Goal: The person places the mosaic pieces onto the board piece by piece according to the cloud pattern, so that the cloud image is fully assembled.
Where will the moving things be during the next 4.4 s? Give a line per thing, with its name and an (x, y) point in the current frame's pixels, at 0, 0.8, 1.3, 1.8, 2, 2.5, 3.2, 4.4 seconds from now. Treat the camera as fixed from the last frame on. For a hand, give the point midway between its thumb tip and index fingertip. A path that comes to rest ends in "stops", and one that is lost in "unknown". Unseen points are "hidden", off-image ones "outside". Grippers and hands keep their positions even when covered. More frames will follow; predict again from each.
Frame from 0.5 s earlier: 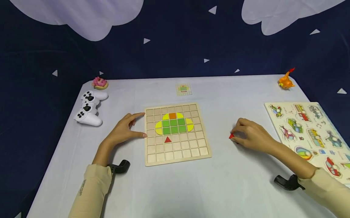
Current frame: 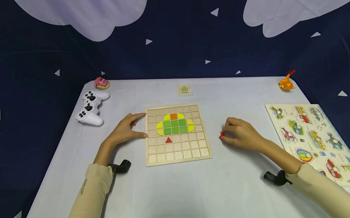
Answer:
red triangle mosaic piece: (222, 136) (184, 138) (177, 139) stops
right hand: (223, 136) (184, 138) (176, 139) (177, 140) (181, 139) (213, 136) (237, 142) (239, 142)

